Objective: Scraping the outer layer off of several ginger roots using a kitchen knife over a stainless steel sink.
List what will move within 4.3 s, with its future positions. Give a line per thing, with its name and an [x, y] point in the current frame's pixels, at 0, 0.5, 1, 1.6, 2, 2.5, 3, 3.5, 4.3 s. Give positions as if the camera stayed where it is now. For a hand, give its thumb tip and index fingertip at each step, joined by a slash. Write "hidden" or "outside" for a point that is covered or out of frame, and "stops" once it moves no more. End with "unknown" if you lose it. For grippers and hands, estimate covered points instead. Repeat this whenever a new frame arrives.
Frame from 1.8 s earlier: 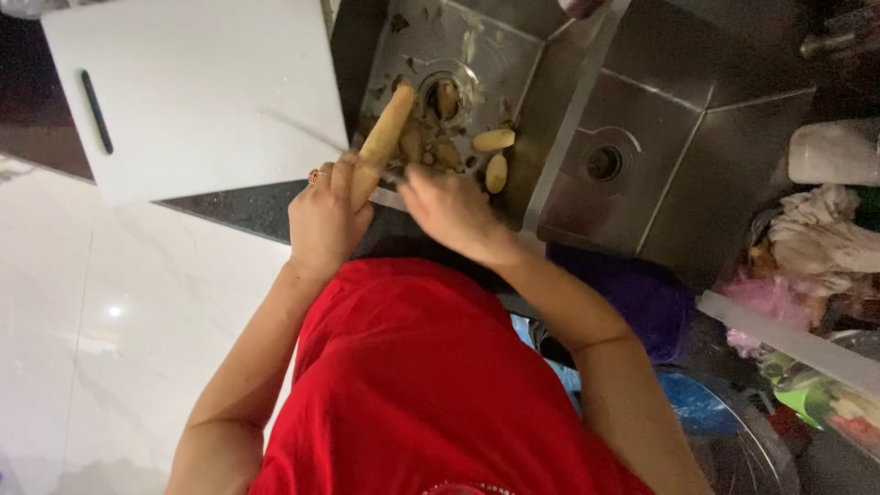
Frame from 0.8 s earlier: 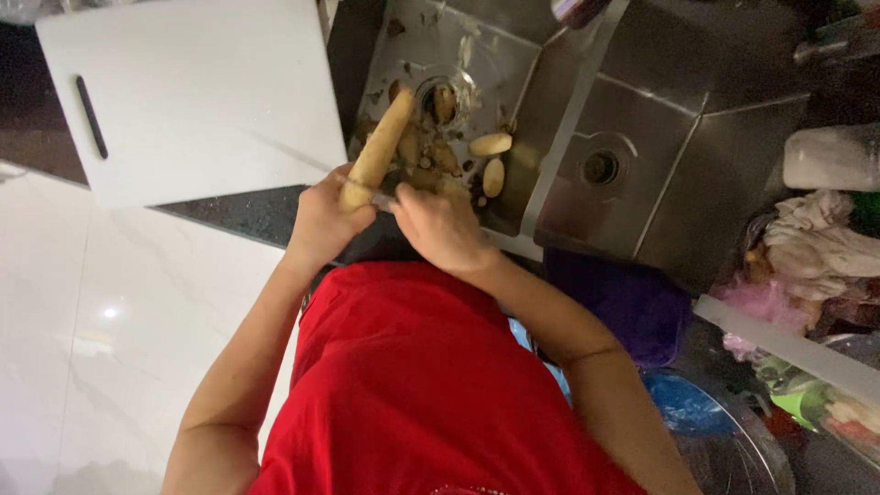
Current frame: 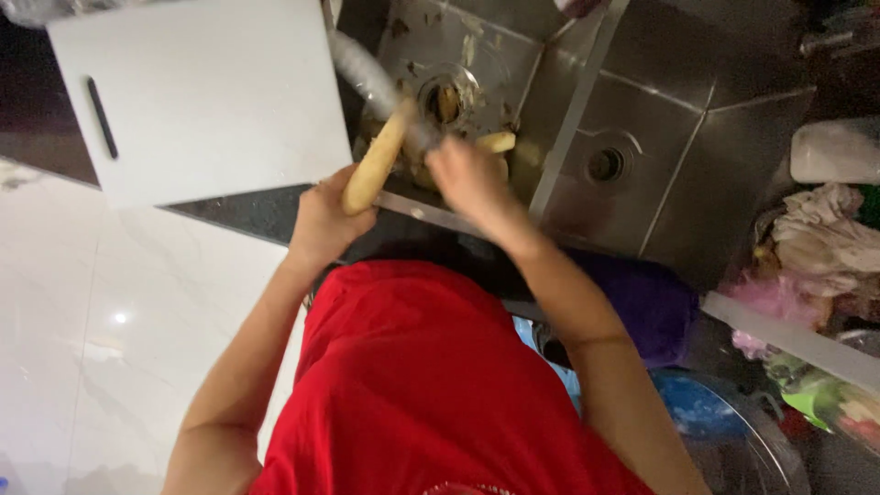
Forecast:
large kitchen knife: [403, 117] [395, 127] [353, 166] [384, 132] [421, 93] [460, 92] [374, 142] [456, 104] [421, 133]
long tapered ginger root: [378, 155] [378, 145] [374, 129] [371, 139] [358, 153] [370, 162] [373, 166] [349, 179] [341, 167]
left hand: [372, 209]/[363, 166] [372, 197]/[357, 156] [372, 189]/[355, 137] [355, 191]/[370, 141] [342, 195]/[353, 136] [348, 197]/[361, 140] [356, 205]/[355, 157] [334, 198]/[341, 159] [321, 172]/[333, 140]
right hand: [427, 157]/[441, 170] [423, 170]/[427, 182] [389, 200]/[402, 202] [404, 177]/[410, 184] [435, 153]/[454, 129] [459, 144]/[471, 148] [398, 190]/[454, 109] [452, 154]/[448, 146] [420, 159]/[434, 130]

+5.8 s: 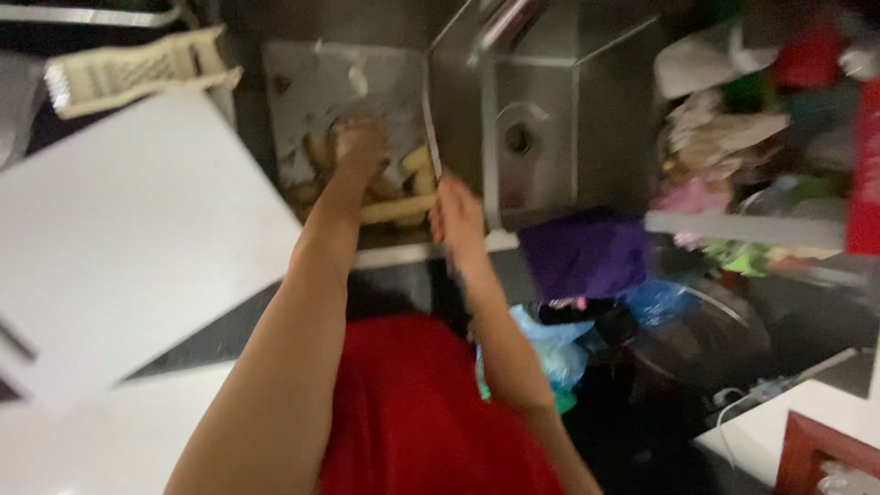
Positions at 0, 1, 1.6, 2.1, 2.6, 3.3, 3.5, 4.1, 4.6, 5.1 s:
large kitchen knife: [436, 158] [350, 201] [400, 183] [409, 169] [390, 173] [377, 218] [361, 207] [391, 193] [401, 180] [398, 179]
short stubby ginger root: hidden [371, 181] [365, 195] [363, 201] [367, 213] [368, 198] [370, 198] [367, 211] stops
left hand: [378, 148]/[374, 126] [348, 160]/[371, 170] [340, 180]/[369, 196] [340, 182]/[368, 197] [348, 189]/[372, 192] [344, 188]/[365, 190] [342, 187]/[365, 189] [346, 199]/[369, 204] stops
right hand: [443, 184]/[431, 198] [365, 231]/[395, 170] [394, 192]/[394, 167] [406, 192]/[404, 186] [399, 202]/[400, 185] [382, 224]/[399, 184] [382, 229]/[392, 188] [397, 213]/[400, 186] [412, 202]/[409, 186] [410, 206]/[401, 196]

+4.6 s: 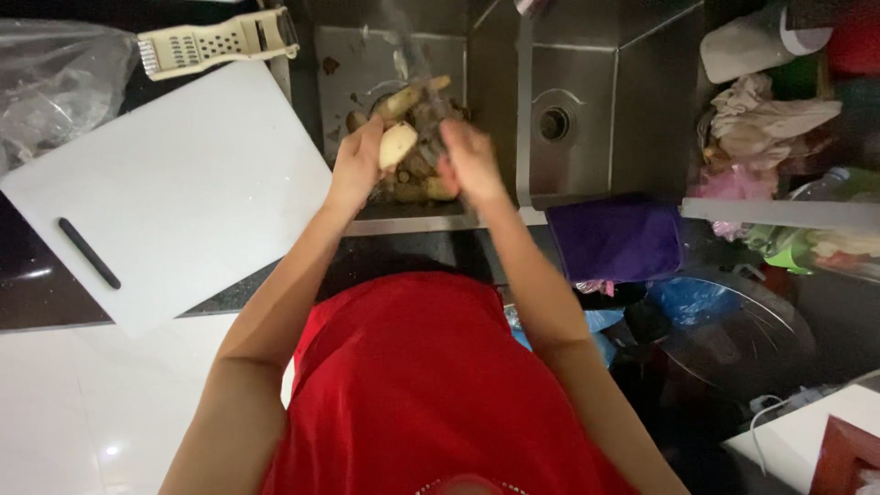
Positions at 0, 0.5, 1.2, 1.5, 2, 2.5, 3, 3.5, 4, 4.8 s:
large kitchen knife: [435, 104] [432, 102] [391, 132] [427, 115] [384, 143] [398, 120] [388, 129] [441, 103] [365, 141] [382, 131]
short stubby ginger root: [396, 144] [394, 143] [391, 136] [398, 137] [395, 137] [398, 158] [398, 148] [394, 140] [387, 132] [378, 151]
left hand: [376, 120]/[398, 127] [371, 120]/[392, 129] [372, 126]/[387, 120] [383, 128]/[390, 114] [384, 141]/[396, 127] [394, 153]/[400, 146] [388, 148]/[396, 147] [382, 144]/[388, 110] [357, 114]/[390, 112] [360, 122]/[382, 131]
right hand: [444, 127]/[441, 114] [443, 130]/[433, 124] [410, 152]/[418, 117] [438, 134]/[430, 126] [399, 172]/[422, 117] [417, 158]/[433, 114] [412, 165]/[425, 119] [445, 120]/[456, 83] [392, 179]/[406, 110] [407, 151]/[397, 124]

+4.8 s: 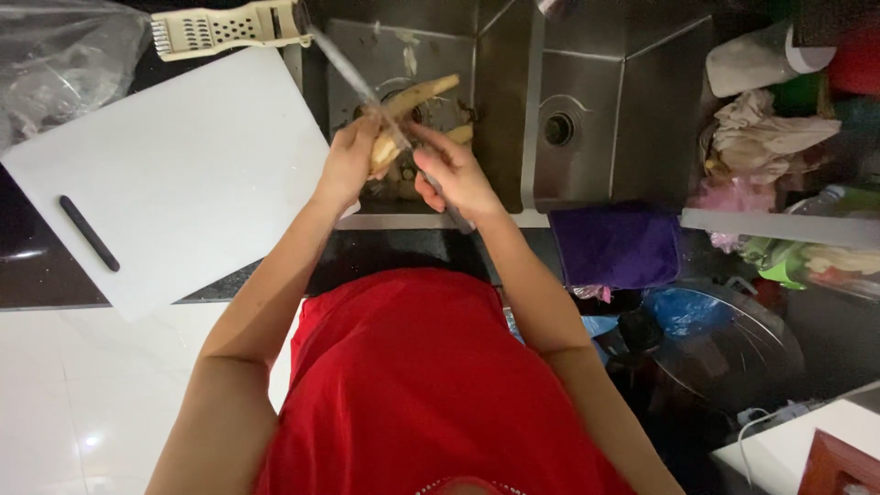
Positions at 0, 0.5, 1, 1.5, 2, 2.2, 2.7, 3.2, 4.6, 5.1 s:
large kitchen knife: [392, 129] [384, 126] [389, 156] [415, 137] [422, 113] [404, 118] [423, 130] [411, 122] [427, 124] [431, 120]
right hand: [416, 150]/[407, 123] [406, 158]/[409, 126] [402, 177]/[415, 124] [423, 154]/[429, 142] [436, 129]/[427, 133] [424, 140]/[428, 142] [434, 143]/[433, 137] [429, 140]/[424, 142] [434, 148]/[432, 132] [436, 145]/[433, 140]

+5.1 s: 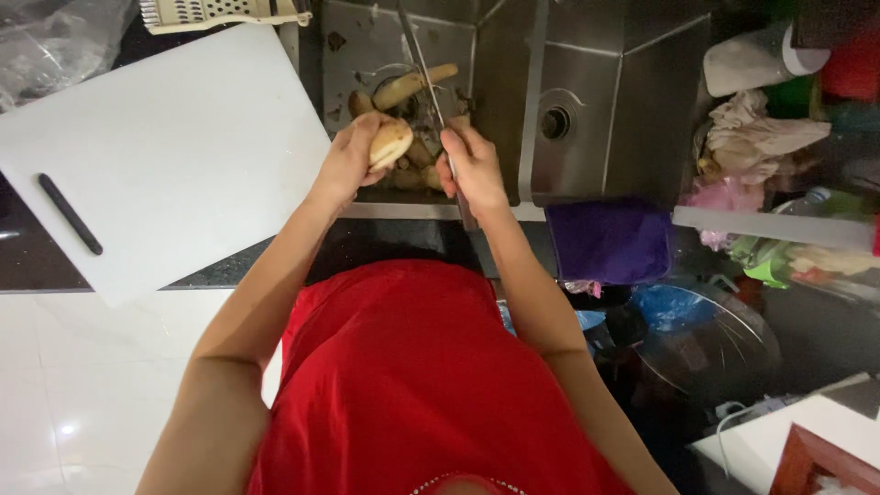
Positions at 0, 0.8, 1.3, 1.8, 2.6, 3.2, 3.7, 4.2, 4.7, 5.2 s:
large kitchen knife: [435, 110] [403, 132] [426, 126] [375, 135] [373, 143] [411, 135] [398, 123] [380, 137] [375, 138] [391, 133]
short stubby ginger root: [389, 143] [388, 140] [391, 145] [392, 127] [395, 133] [389, 131] [390, 134] [392, 123] [393, 117] [394, 127]
left hand: [373, 115]/[397, 126] [369, 118]/[392, 129] [369, 117]/[394, 131] [362, 112]/[386, 125] [374, 113]/[399, 121] [368, 119]/[384, 122] [368, 116]/[390, 122] [361, 108]/[387, 109] [366, 111]/[386, 106] [367, 117]/[380, 111]
right hand: [439, 136]/[436, 131] [412, 147]/[413, 122] [430, 130]/[426, 128] [391, 172]/[421, 110] [396, 178]/[420, 106] [420, 144]/[424, 112] [423, 143]/[416, 126] [398, 159]/[413, 100] [399, 169]/[411, 105] [417, 150]/[412, 101]

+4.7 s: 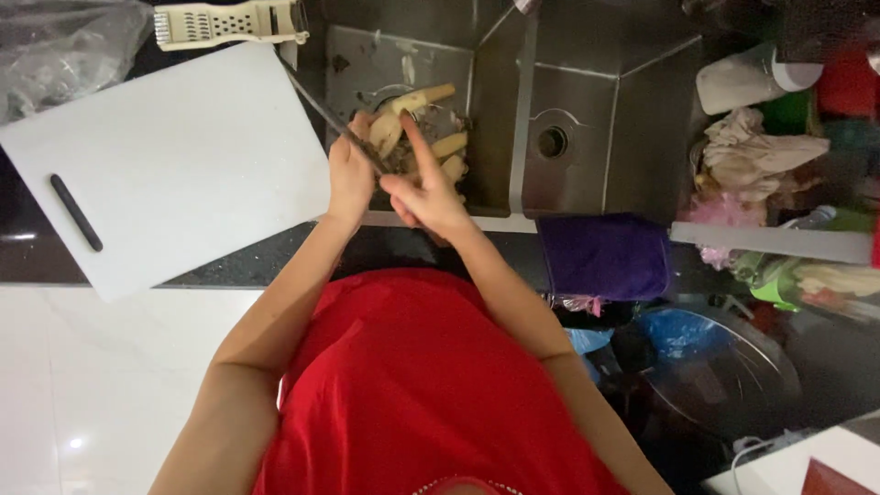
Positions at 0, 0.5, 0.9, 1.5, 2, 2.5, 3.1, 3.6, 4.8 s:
large kitchen knife: [364, 151] [381, 147] [438, 113] [417, 124] [405, 161] [429, 105] [425, 120] [430, 115] [387, 136]
short stubby ginger root: [385, 132] [387, 142] [373, 140] [394, 144] [395, 146] [405, 168] [391, 169] [395, 160] hidden
left hand: [359, 126]/[379, 121] [360, 131]/[374, 126] [349, 127]/[381, 127] [371, 140]/[386, 126] [365, 134]/[390, 123] [382, 143]/[400, 143] [367, 150]/[387, 151] [371, 141]/[393, 142] [387, 145]/[383, 122]
right hand: [387, 183]/[401, 121] [407, 165]/[403, 117] [450, 121]/[439, 100] [435, 138]/[420, 141] [417, 174]/[414, 118] [439, 131]/[426, 118] [440, 140]/[427, 136] [445, 135]/[429, 126] [408, 173]/[410, 130]

